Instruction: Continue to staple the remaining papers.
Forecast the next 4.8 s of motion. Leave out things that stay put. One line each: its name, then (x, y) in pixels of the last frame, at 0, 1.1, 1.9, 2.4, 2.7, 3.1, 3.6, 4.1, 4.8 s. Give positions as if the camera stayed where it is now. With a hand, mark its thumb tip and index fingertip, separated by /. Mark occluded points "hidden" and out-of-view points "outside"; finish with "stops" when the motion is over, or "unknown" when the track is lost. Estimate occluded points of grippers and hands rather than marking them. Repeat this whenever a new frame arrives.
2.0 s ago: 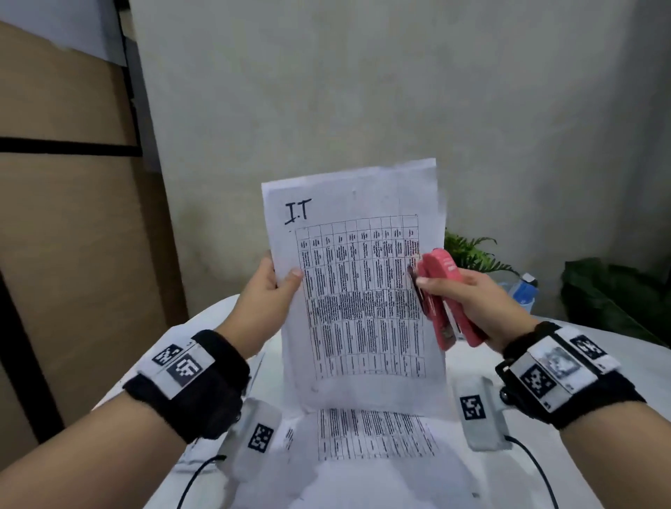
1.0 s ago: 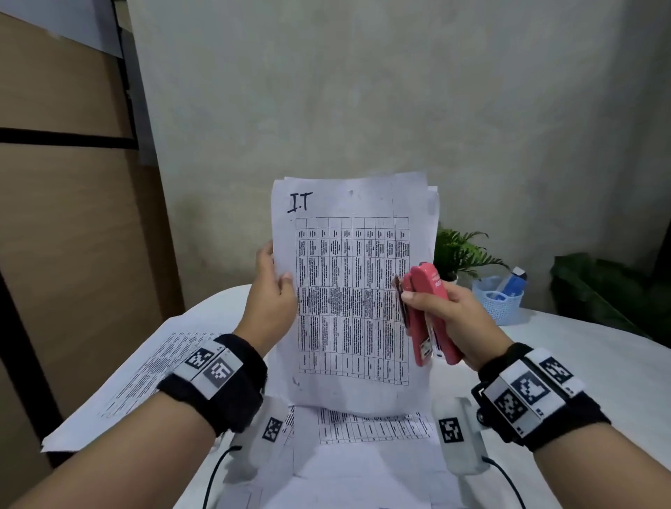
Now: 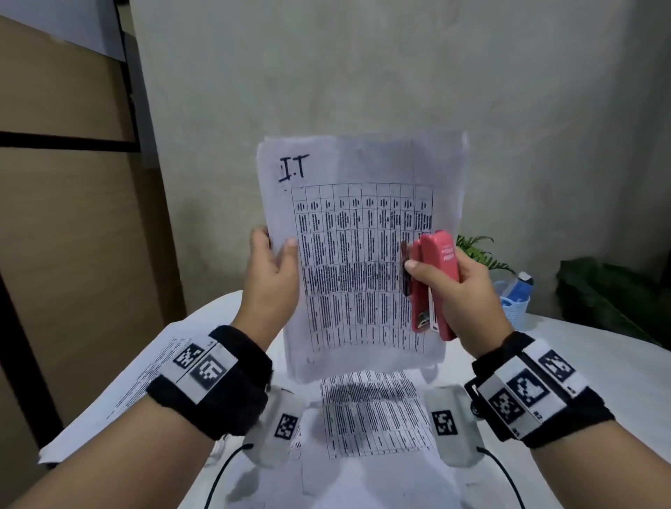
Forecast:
red stapler: (433, 281) (355, 141) (336, 160) (401, 249) (399, 331) (408, 380) (430, 405) (436, 415) (434, 415)
paper set marked I.T: (362, 260) (337, 280) (337, 289) (226, 322) (181, 360) (183, 368) stops
paper set marked ADMIN: (372, 418) (372, 418) (372, 418) (372, 418) (372, 418) (372, 418) (372, 418) (372, 418) (392, 405)
left hand: (292, 234)/(288, 231) (305, 279)/(307, 274) (309, 289)/(313, 278) (199, 292)/(202, 285) (150, 328)/(149, 331) (210, 324)/(203, 320) (304, 397)/(285, 378) (293, 369)/(283, 377) (290, 340)/(290, 340)
right hand: (405, 264)/(406, 258) (319, 130)/(343, 127) (305, 125)/(315, 155) (381, 211)/(380, 242) (373, 298)/(381, 330) (368, 354)/(392, 382) (389, 384)/(417, 404) (394, 395)/(421, 412) (391, 395)/(421, 413)

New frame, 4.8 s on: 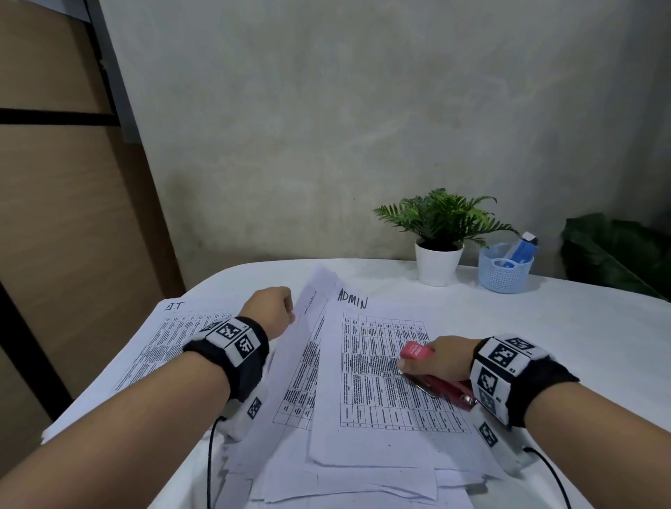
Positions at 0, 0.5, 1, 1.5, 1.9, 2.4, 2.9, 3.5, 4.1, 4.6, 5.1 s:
red stapler: (435, 380) (407, 377) (437, 278) (441, 267) (458, 252) (433, 251) (419, 250) (466, 131) (345, 112) (343, 120) (404, 213)
paper set marked ADMIN: (386, 376) (365, 382) (345, 284) (350, 264) (354, 270) (348, 265) (347, 246) (349, 267) (369, 294) (385, 309) (244, 291)
left hand: (287, 313)/(287, 312) (306, 342)/(293, 325) (283, 258)/(288, 231) (276, 243)/(274, 222) (268, 250)/(276, 222) (280, 222)/(281, 222) (284, 220)/(282, 226) (285, 235)/(285, 228) (305, 248)/(304, 244) (316, 274)/(320, 254) (182, 252)/(189, 233)
right hand: (392, 362)/(423, 378) (366, 362)/(395, 380) (411, 252)/(407, 271) (410, 247)/(407, 244) (428, 227)/(425, 233) (401, 228)/(396, 224) (390, 222)/(386, 226) (433, 98)/(445, 112) (317, 64)/(321, 101) (312, 67)/(317, 107) (380, 167)/(382, 204)

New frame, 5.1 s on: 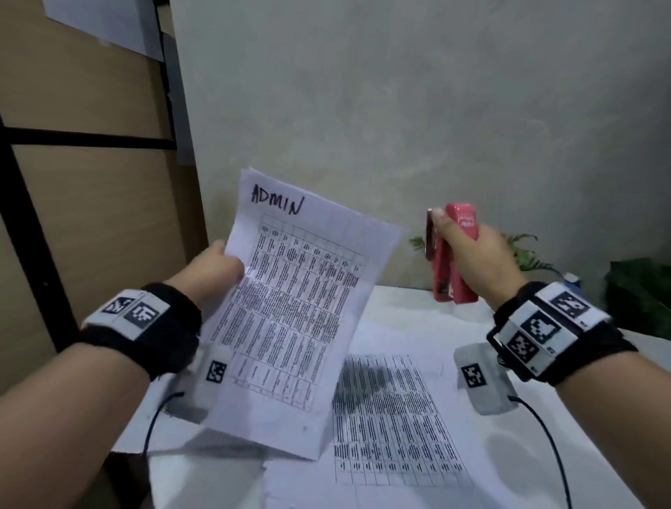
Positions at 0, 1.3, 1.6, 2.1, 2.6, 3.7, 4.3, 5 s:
red stapler: (454, 252) (467, 404) (468, 409) (468, 412) (465, 411) (492, 294) (485, 311) (517, 156)
paper set marked ADMIN: (294, 315) (202, 363) stops
unlabeled printed paper set: (393, 418) (393, 418) (393, 418) (415, 404) (414, 406) (425, 288) (428, 310) (412, 297)
left hand: (237, 273)/(244, 255) (330, 383)/(324, 377) (327, 372)/(323, 375) (340, 362)/(325, 356) (325, 359)/(334, 347) (335, 255)/(336, 234) (337, 250)/(336, 254) (349, 266)/(347, 269)
right hand: (433, 208)/(432, 241) (422, 379)/(453, 407) (423, 384)/(455, 409) (424, 386)/(454, 407) (419, 387)/(450, 413) (476, 258)/(453, 264) (469, 272)/(452, 279) (489, 123)/(500, 130)

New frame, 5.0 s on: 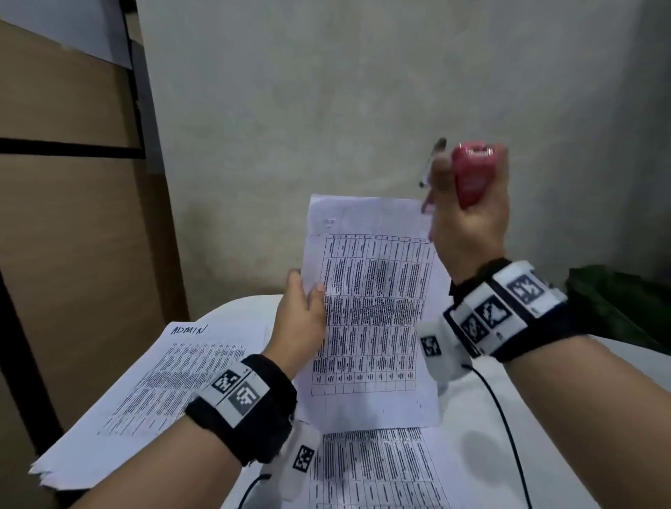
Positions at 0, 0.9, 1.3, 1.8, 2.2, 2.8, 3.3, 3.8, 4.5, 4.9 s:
red stapler: (470, 175) (381, 175) (428, 166) (401, 319) (402, 391) (437, 415) (442, 421) (431, 416) (435, 418) (437, 418)
unlabeled printed paper set: (372, 313) (383, 322) (350, 311) (215, 333) (187, 388) (173, 380) stops
unlabeled printed paper set: (375, 470) (375, 470) (375, 470) (375, 470) (375, 470) (375, 470) (371, 428) (362, 416) (383, 433) (385, 430)
left hand: (319, 279)/(318, 282) (332, 291)/(335, 292) (298, 276)/(303, 269) (171, 300)/(181, 294) (159, 351)/(155, 347) (294, 381)/(290, 387) (305, 363)/(295, 366) (310, 346)/(311, 355) (320, 385)/(300, 393) (314, 380)/(302, 372)
right hand: (442, 144)/(454, 150) (358, 135)/(359, 170) (405, 131)/(408, 150) (376, 279)/(379, 303) (364, 378)/(380, 389) (394, 405)/(416, 417) (402, 413)/(418, 419) (397, 413)/(411, 418) (400, 419)/(413, 414) (402, 421)/(415, 416)

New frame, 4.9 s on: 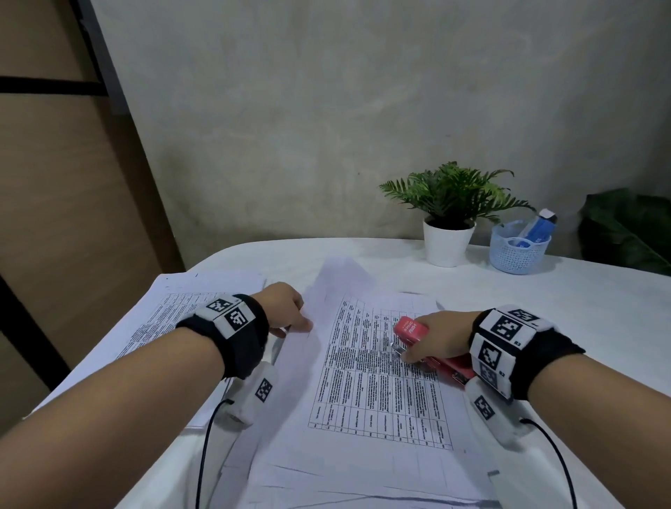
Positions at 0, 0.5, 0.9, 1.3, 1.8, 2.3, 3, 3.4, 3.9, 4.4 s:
red stapler: (435, 355) (425, 344) (455, 256) (458, 252) (454, 296) (446, 240) (445, 277) (443, 254) (442, 247) (438, 268)
unlabeled printed paper set: (375, 373) (359, 365) (361, 270) (355, 247) (362, 256) (363, 210) (367, 248) (355, 234) (358, 240) (357, 241)
left hand: (307, 324)/(292, 316) (314, 310)/(310, 297) (293, 242)/(308, 220) (284, 209)/(288, 190) (292, 224)/(291, 234) (282, 169)/(280, 165) (306, 214)/(304, 201) (284, 207)/(290, 197) (292, 192)/(285, 182) (290, 163)/(292, 179)
right hand: (398, 360)/(412, 354) (384, 343)/(405, 348) (425, 222)/(425, 237) (424, 226)/(420, 217) (408, 283)/(406, 271) (412, 217)/(417, 209) (403, 255)/(406, 254) (405, 238)/(410, 221) (409, 231)/(414, 213) (396, 249)/(400, 240)

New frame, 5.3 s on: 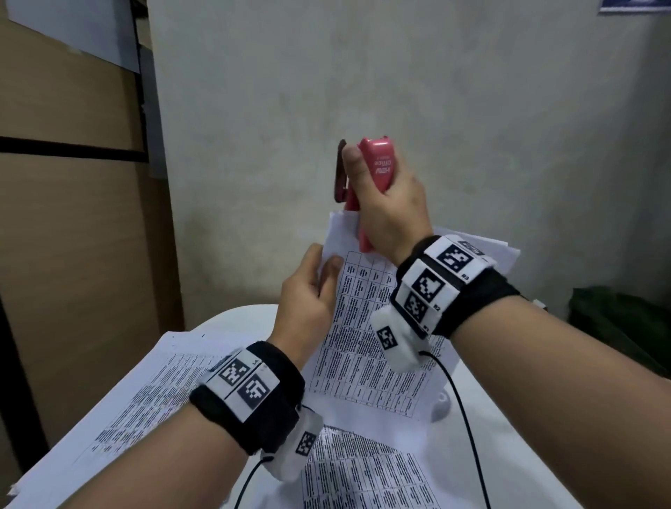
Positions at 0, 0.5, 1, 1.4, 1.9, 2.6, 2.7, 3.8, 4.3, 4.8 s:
red stapler: (372, 180) (429, 180) (410, 379) (420, 421) (437, 444) (441, 444) (441, 443) (444, 445) (430, 445) (467, 352)
unlabeled printed paper set: (377, 336) (340, 328) (185, 398) (200, 408) (201, 389) (161, 408) stops
unlabeled printed paper set: (367, 474) (367, 474) (367, 474) (367, 474) (367, 474) (367, 474) (367, 474) (392, 467) (378, 474) (385, 366)
left hand: (343, 250)/(336, 268) (287, 274)/(289, 251) (157, 335)/(161, 337) (218, 340)/(209, 330) (209, 469)/(227, 426) (304, 402)/(293, 410) (310, 399)/(297, 407) (295, 399)/(293, 401) (311, 409)/(310, 394) (313, 306)/(321, 290)
right hand: (344, 146)/(352, 162) (407, 140)/(408, 160) (372, 342)/(390, 377) (374, 399)/(398, 426) (392, 424)/(417, 444) (398, 427)/(425, 440) (398, 424)/(425, 438) (400, 427)/(425, 440) (385, 435)/(408, 450) (442, 316)/(436, 335)

